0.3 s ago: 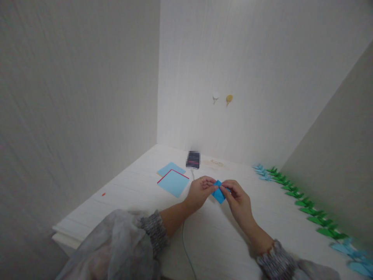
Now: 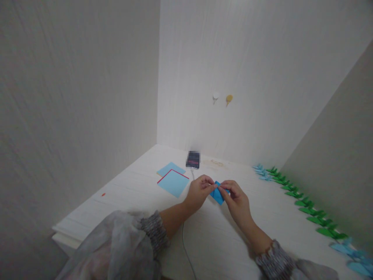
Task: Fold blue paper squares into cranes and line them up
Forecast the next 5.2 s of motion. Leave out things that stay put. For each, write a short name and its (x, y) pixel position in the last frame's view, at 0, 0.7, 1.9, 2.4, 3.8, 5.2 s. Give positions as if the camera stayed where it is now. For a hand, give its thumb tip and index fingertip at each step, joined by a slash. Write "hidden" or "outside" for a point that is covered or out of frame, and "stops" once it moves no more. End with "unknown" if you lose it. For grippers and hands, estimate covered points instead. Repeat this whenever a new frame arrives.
folded bright blue paper: (218, 194) (216, 195) (215, 192) (216, 192) (210, 188) (214, 190)
left hand: (217, 186)/(213, 183) (217, 186)/(216, 186) (214, 181)/(207, 176) (217, 186)/(208, 175) (209, 178)/(203, 175) (212, 180)/(207, 177)
right hand: (221, 189)/(220, 189) (221, 190)/(218, 191) (220, 190)/(222, 184) (219, 191)/(224, 184) (215, 196)/(217, 186) (221, 190)/(218, 196)

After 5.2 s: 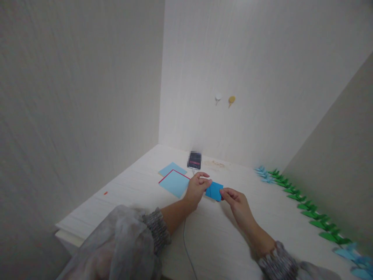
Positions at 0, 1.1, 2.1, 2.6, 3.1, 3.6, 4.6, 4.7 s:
left hand: (213, 180)/(208, 177) (211, 179)/(208, 176) (215, 191)/(210, 181) (217, 198)/(214, 182) (219, 198)/(216, 183) (220, 201)/(215, 184) stops
right hand: (221, 190)/(218, 197) (220, 191)/(219, 193) (225, 198)/(219, 195) (224, 192)/(224, 194) (224, 191)/(225, 194) (222, 191)/(224, 194) (224, 189)/(229, 194) (224, 188)/(229, 194)

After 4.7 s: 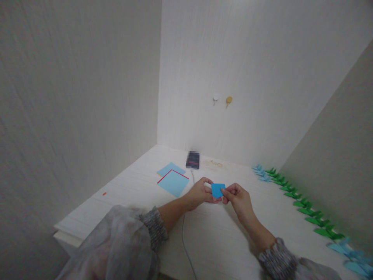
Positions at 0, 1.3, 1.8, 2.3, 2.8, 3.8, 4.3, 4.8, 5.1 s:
folded bright blue paper: (218, 191) (217, 188) (217, 189) (218, 196) (214, 194) (211, 192) stops
left hand: (218, 201)/(213, 185) (217, 197)/(211, 182) (217, 198)/(212, 183) (216, 200)/(212, 188) (213, 189)/(210, 183) (211, 182)/(209, 182) stops
right hand: (222, 187)/(226, 192) (218, 191)/(223, 182) (217, 194)/(221, 182) (218, 194)/(220, 194) (218, 192)/(215, 190) (213, 197)/(208, 184) (217, 196)/(209, 186) stops

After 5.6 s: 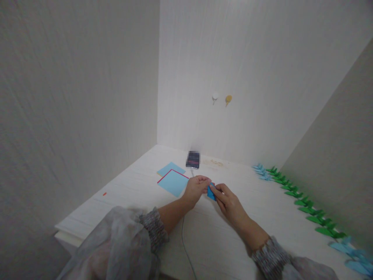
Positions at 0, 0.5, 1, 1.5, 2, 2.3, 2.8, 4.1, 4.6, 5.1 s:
left hand: (212, 180)/(211, 181) (211, 182)/(213, 183) (211, 183)/(214, 185) (213, 183)/(215, 185) (214, 186)/(210, 179) (213, 183)/(207, 177) (213, 184)/(207, 177) (210, 183)/(206, 176) (215, 188)/(209, 175) (211, 181)/(209, 177)
right hand: (216, 197)/(208, 186) (217, 188)/(213, 186) (215, 191)/(211, 188) (215, 190)/(211, 189) (215, 189)/(212, 192) (214, 190)/(212, 196) (213, 192)/(212, 200) (211, 199)/(211, 204) (213, 196)/(212, 200) (215, 192)/(212, 197)

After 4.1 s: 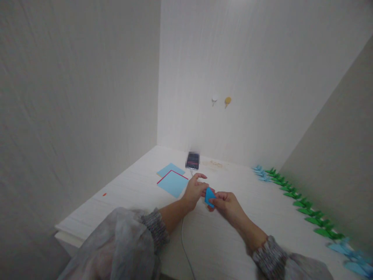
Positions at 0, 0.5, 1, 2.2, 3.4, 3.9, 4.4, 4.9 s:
folded bright blue paper: (210, 197) (212, 195) (213, 194) (212, 186) (212, 185) (215, 187) (214, 186) (214, 189)
left hand: (210, 184)/(206, 178) (215, 189)/(209, 177) (211, 182)/(209, 179) (213, 185)/(214, 183) (212, 185)/(211, 178) (213, 187)/(213, 182) (213, 187)/(213, 183) (214, 187)/(214, 186)
right hand: (210, 200)/(211, 205) (212, 198)/(212, 201) (215, 193)/(211, 199) (219, 191)/(217, 191) (221, 190)/(217, 182) (221, 190)/(219, 181) (224, 190)/(218, 180) (221, 193)/(217, 189)

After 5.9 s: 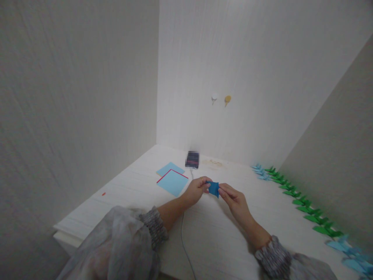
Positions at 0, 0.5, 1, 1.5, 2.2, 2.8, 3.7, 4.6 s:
left hand: (212, 185)/(213, 186) (213, 189)/(214, 183) (217, 195)/(215, 182) (218, 194)/(217, 183) (214, 186)/(215, 180) (213, 189)/(217, 183) (209, 182)/(210, 179) (215, 188)/(211, 178)

